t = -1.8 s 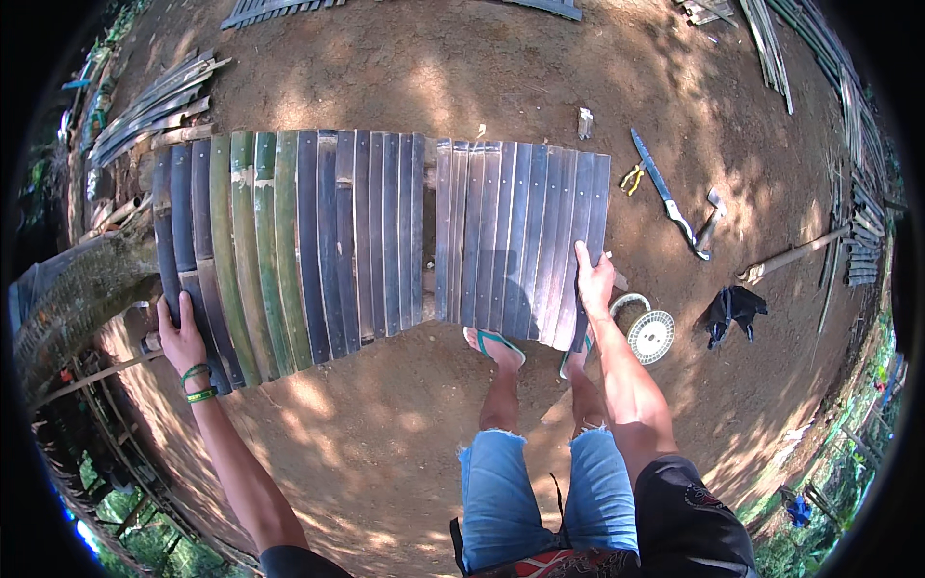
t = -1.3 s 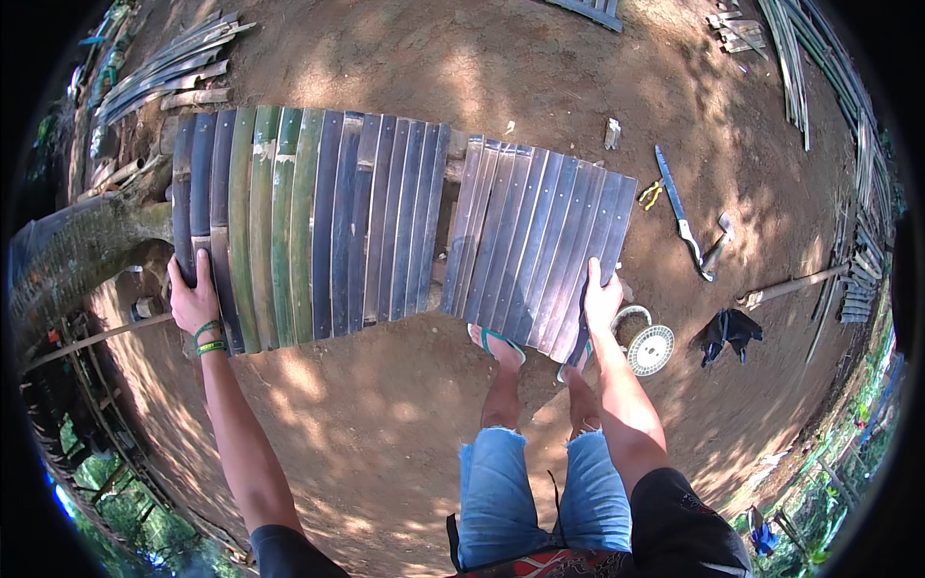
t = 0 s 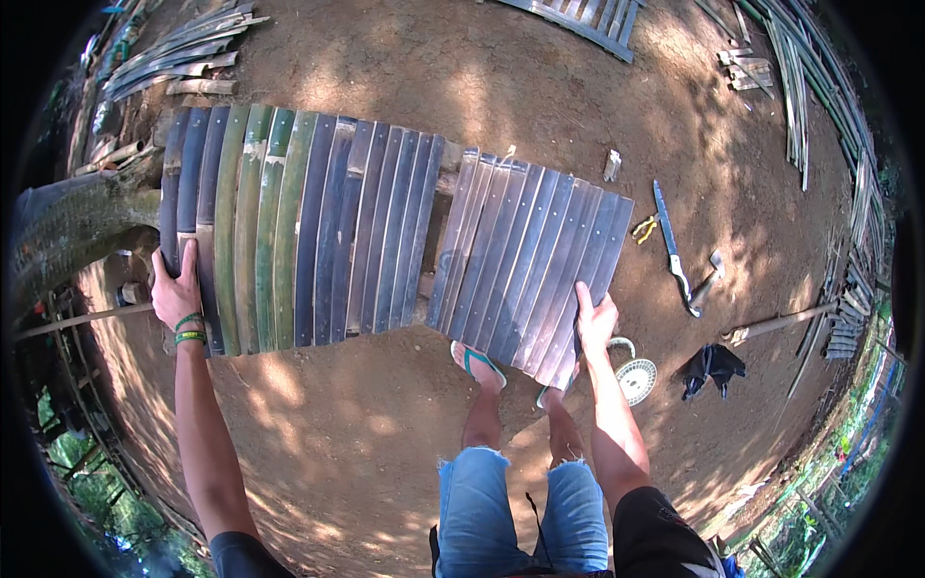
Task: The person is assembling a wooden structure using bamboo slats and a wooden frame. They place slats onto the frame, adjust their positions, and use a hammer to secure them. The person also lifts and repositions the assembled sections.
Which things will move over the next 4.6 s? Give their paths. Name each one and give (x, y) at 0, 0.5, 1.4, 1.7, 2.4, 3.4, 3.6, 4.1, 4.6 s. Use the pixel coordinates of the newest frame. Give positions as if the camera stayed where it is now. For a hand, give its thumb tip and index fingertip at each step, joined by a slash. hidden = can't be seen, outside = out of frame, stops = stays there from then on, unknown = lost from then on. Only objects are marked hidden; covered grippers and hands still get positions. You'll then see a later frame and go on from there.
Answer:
bamboo slat chair: (395, 238) (384, 239) (401, 235) (400, 233) (394, 228) (407, 202) (384, 217) (381, 220) (363, 234)
left hand: (189, 243)/(160, 247) (199, 243)/(166, 243) (563, 334)/(518, 277) (552, 335)/(517, 282) (188, 332)/(143, 323) (191, 178)/(180, 183) (191, 235)/(180, 231) (197, 227)/(205, 220) (168, 261)/(173, 250)
right hand: (583, 284)/(590, 281) (590, 275)/(599, 282) (590, 266)/(600, 271) (586, 273)/(595, 277) (588, 267)/(588, 267) (596, 242)/(604, 273) (577, 262)/(588, 287) (570, 304)/(586, 310) (581, 309)/(584, 325)

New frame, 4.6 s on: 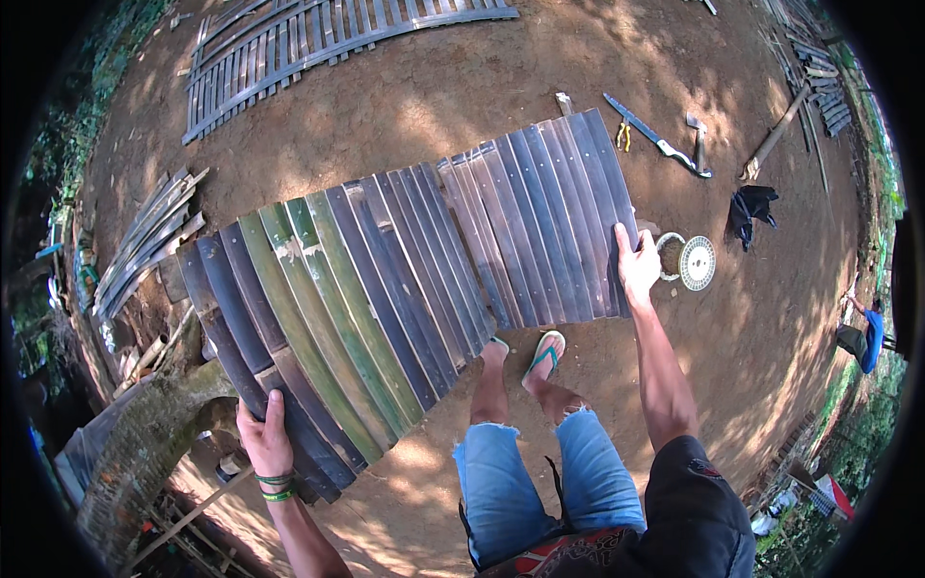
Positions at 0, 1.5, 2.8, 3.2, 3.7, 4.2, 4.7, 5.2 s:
bamboo slat chair: (426, 272) (396, 278) (387, 284) (397, 292) (398, 289) (369, 277) (397, 231) (406, 239)
left hand: (272, 393)/(270, 382) (260, 357)/(243, 362) (298, 375)/(281, 360) (302, 379)/(284, 366) (305, 381)/(297, 369) (288, 386)/(233, 361) (222, 249)/(181, 218) (236, 280)/(188, 256)
right hand: (619, 227)/(628, 238) (582, 229)/(607, 229) (478, 523)/(480, 518) (452, 513)/(456, 508) (457, 492)/(458, 486) (491, 389)/(509, 390) (579, 240)/(613, 234) (582, 259)/(610, 256)

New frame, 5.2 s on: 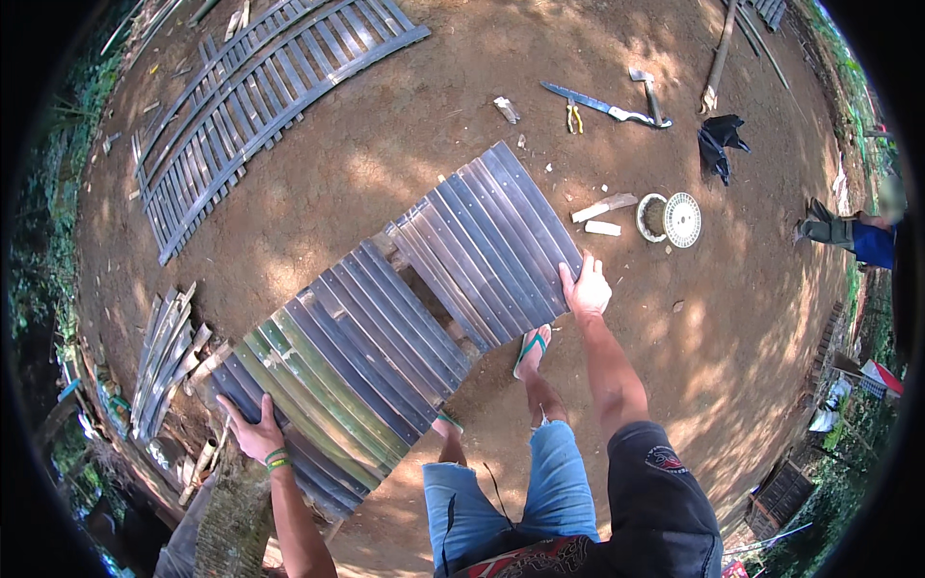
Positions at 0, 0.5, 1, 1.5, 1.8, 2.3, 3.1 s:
bamboo slat chair: (393, 318) (396, 320) (383, 327) (387, 325) (384, 345) (385, 344) (341, 402)
left hand: (263, 398)/(215, 394) (272, 413)/(226, 413) (279, 419)/(230, 423) (268, 406)/(220, 405) (277, 409)/(229, 415) (291, 449)/(272, 447) (287, 450)/(316, 432)
right hand: (562, 268)/(588, 254) (549, 250)/(574, 240) (491, 185)/(518, 168) (490, 169)/(521, 161) (529, 211)/(563, 185) (544, 227)/(568, 210) (376, 502)/(360, 465)

